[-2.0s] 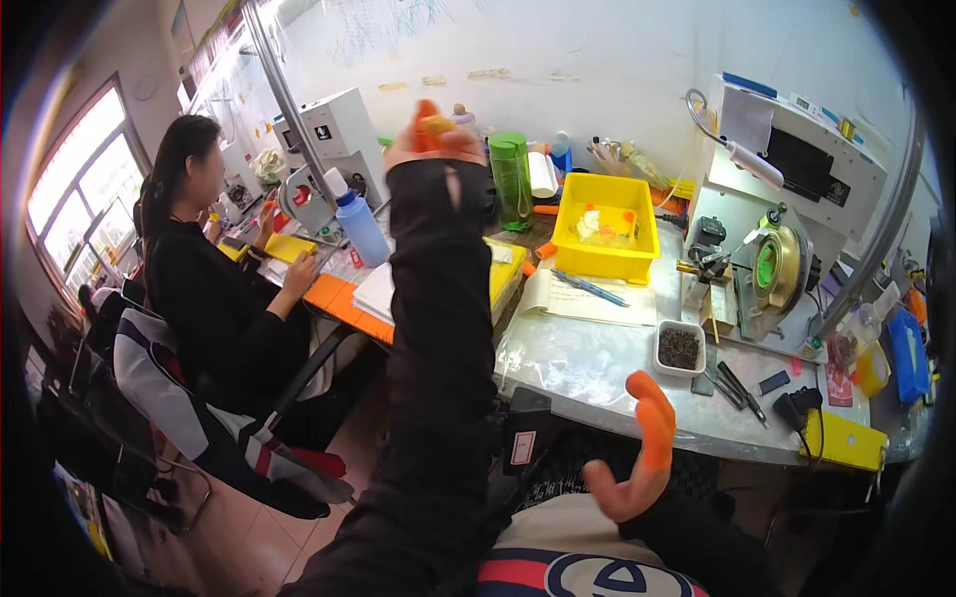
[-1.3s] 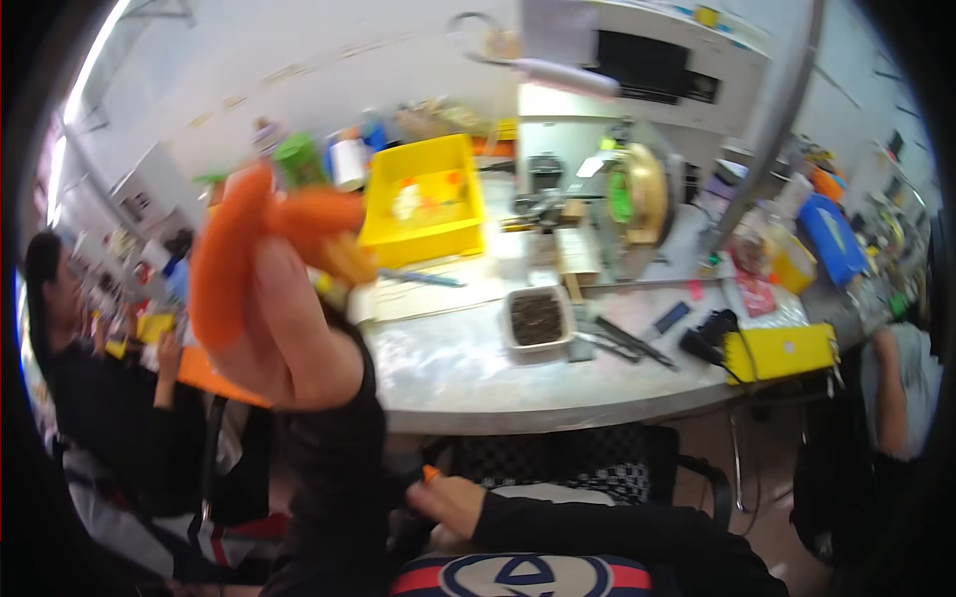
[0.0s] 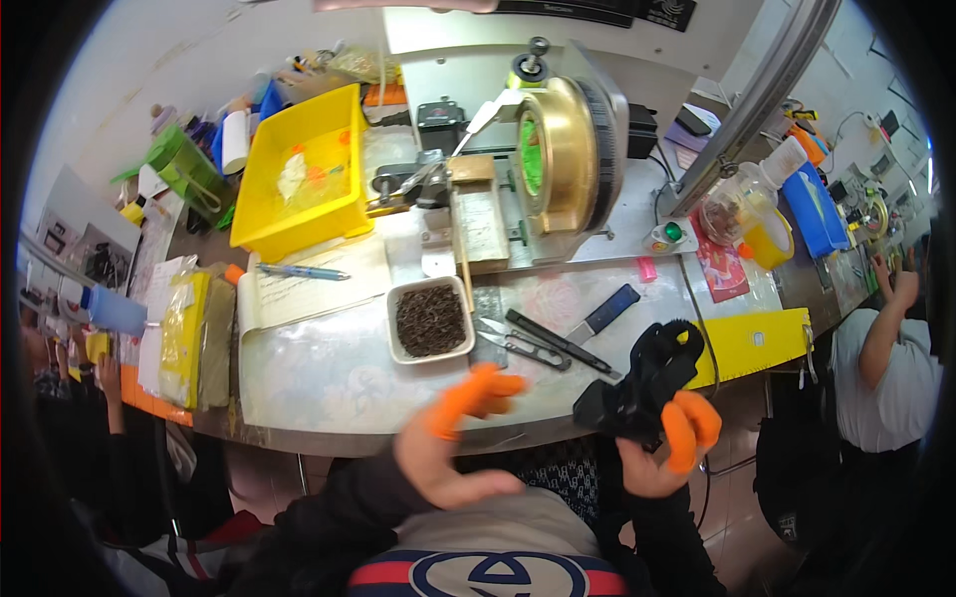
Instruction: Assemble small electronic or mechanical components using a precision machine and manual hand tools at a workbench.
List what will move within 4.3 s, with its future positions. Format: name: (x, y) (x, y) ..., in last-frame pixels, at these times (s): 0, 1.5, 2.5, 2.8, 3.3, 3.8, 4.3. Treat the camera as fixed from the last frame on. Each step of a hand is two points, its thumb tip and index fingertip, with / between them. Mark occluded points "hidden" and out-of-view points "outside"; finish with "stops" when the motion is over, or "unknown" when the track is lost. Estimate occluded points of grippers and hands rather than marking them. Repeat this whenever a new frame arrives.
black strap-on device with cable: (633, 394) (527, 497) (619, 537) (652, 547) (706, 537) (652, 530) (601, 519)
left hand: (518, 487)/(495, 363) (542, 508)/(551, 463) (601, 537)/(649, 537) (610, 568)/(661, 576) outside outside outside/(753, 596)
right hand: (619, 428)/(657, 410) (569, 505)/(544, 493) (537, 527)/(546, 512) (666, 508)/(632, 468) (566, 525)/(617, 498) (835, 492)/(823, 415) (718, 183)/(765, 131)

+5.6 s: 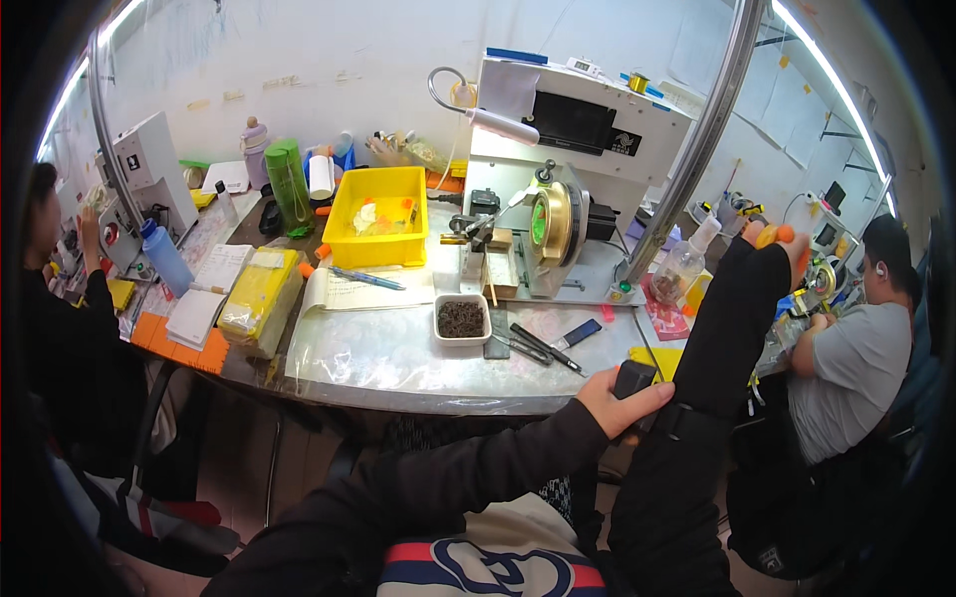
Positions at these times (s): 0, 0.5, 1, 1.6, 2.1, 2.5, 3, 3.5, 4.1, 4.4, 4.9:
black strap-on device with cable: (636, 388) (629, 433) hidden hidden hidden hidden hidden hidden hidden hidden hidden
left hand: (666, 400)/(656, 401) (652, 422)/(650, 439) (534, 501)/(569, 437) (357, 365)/(362, 342) (349, 371)/(356, 352) (313, 351)/(318, 339) (357, 268)/(370, 250) (342, 96)/(360, 78) (397, 142)/(400, 129) (316, 166)/(319, 159) (373, 167)/(377, 158)
right hand: (786, 224)/(794, 226) (581, 226)/(585, 207) (632, 331)/(636, 303) (630, 527)/(642, 527) (604, 466)/(619, 471) (596, 469)/(611, 470) (692, 368)/(705, 348) (438, 388)/(439, 306) (397, 372)/(399, 370) (415, 366)/(421, 318) (364, 366)/(389, 358)

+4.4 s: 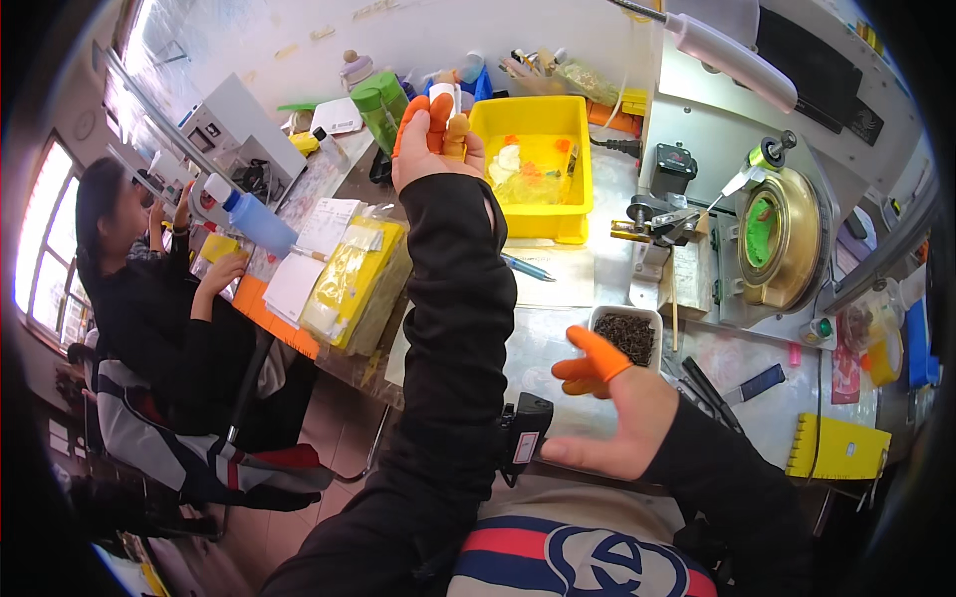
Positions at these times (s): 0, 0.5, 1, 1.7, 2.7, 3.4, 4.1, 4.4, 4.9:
left hand: (414, 110)/(418, 97) (505, 108)/(510, 95) (396, 104)/(400, 89) (752, 546)/(759, 503) (717, 521)/(751, 460) (657, 188)/(660, 156) (662, 242)/(672, 223) (663, 245)/(671, 222) (619, 320)/(640, 307)
right hand: (543, 453)/(573, 348) (473, 431)/(517, 396) (504, 445)/(541, 348) unknown

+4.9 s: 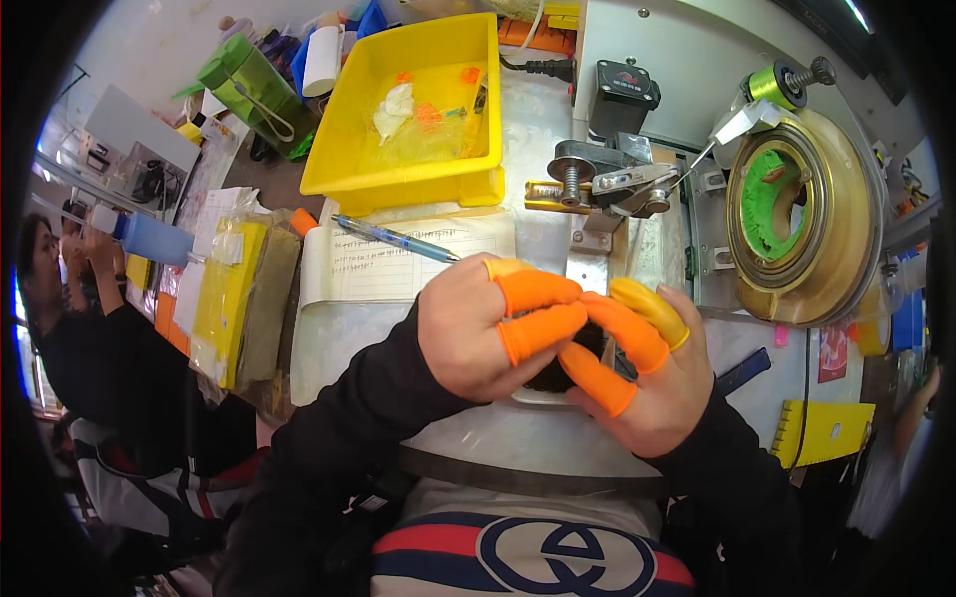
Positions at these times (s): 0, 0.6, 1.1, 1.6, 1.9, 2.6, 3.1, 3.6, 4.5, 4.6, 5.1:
orange rubber finger cot: (303, 222) (303, 222) (303, 222) (303, 222) (303, 222) (303, 222) hidden hidden (600, 313) (601, 311) (566, 354)
left hand: (548, 328)/(576, 317) (550, 332)/(569, 316) (577, 345)/(584, 323) (548, 323)/(561, 308) (559, 334)/(567, 319) (577, 348)/(580, 330) (302, 229)/(301, 192) (334, 211)/(329, 213) (455, 404)/(477, 323) (455, 406)/(476, 316) (479, 414)/(482, 326)
right hand: (601, 381)/(584, 354) (589, 353)/(584, 335) (620, 340)/(614, 325) (584, 335)/(581, 313) (604, 337)/(607, 316) (597, 356)/(608, 331) (624, 361)/(624, 347) (617, 363)/(606, 356) (561, 402)/(570, 301) (575, 387)/(585, 288) (518, 445)/(501, 393)

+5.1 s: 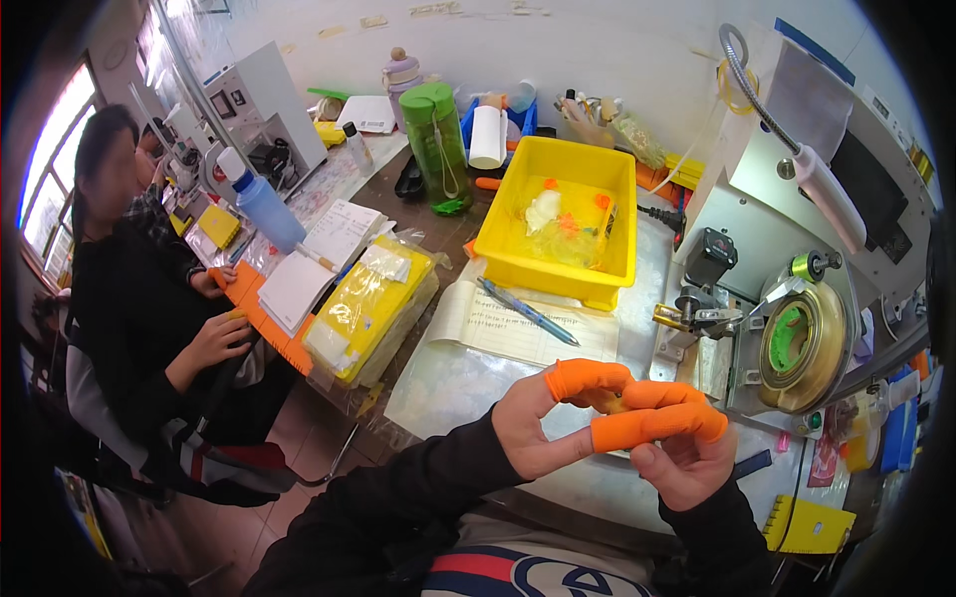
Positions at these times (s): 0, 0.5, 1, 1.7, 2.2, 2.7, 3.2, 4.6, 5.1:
orange rubber finger cot: (624, 430) (611, 444) hidden hidden hidden hidden hidden hidden hidden
orange rubber finger cot: (471, 248) (471, 248) (471, 227) (471, 186) (643, 438) (673, 433) (690, 434) hidden hidden
left hand: (599, 437)/(617, 379) (619, 438)/(637, 366) (475, 227)/(473, 218) (465, 210)/(454, 140) (623, 447)/(651, 374) (654, 450)/(673, 384) (672, 457)/(695, 403) (711, 323)/(733, 331) (717, 323)/(715, 283)
right hand: (637, 448)/(646, 407) (604, 474)/(614, 405) (632, 493)/(650, 428) (630, 493)/(654, 428) (635, 478)/(664, 417) (682, 445)/(697, 412) (683, 440)/(697, 429) (683, 404)/(730, 336) (725, 411)/(760, 367)

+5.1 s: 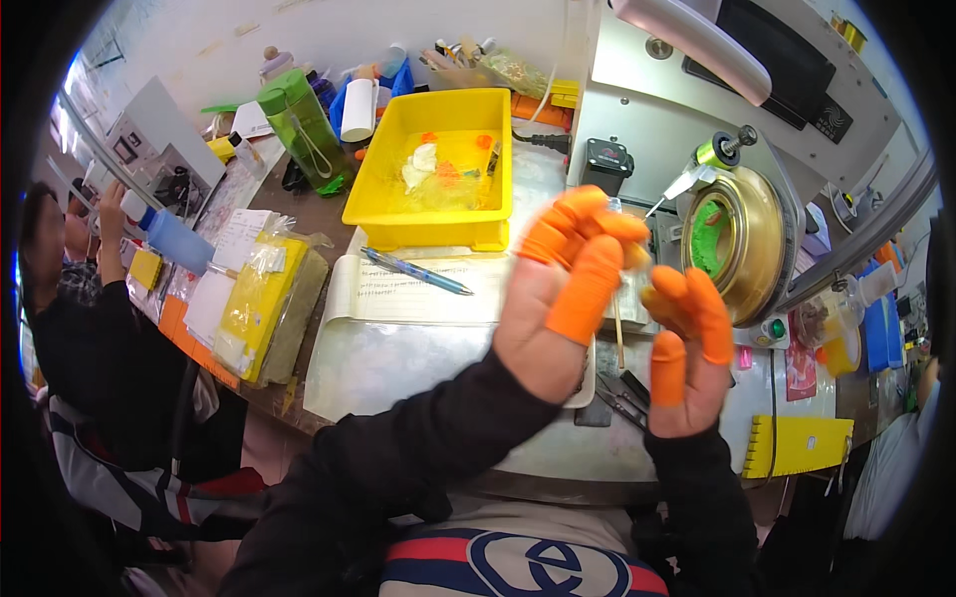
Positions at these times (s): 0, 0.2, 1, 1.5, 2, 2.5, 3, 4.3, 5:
left hand: (600, 232)/(592, 187) (508, 164)/(524, 115) (570, 275)/(575, 252) (596, 346)/(614, 308) (579, 357)/(584, 320) (593, 355)/(599, 334) (610, 362)/(616, 316) (626, 357)/(649, 326) (631, 350)/(650, 313)
right hand: (652, 338)/(685, 279) (608, 403)/(590, 384) (585, 375)/(583, 362) (623, 333)/(614, 323) (606, 337)/(604, 324) (623, 327)/(624, 316) (644, 316)/(629, 306) (652, 337)/(645, 330) (646, 343)/(647, 333)

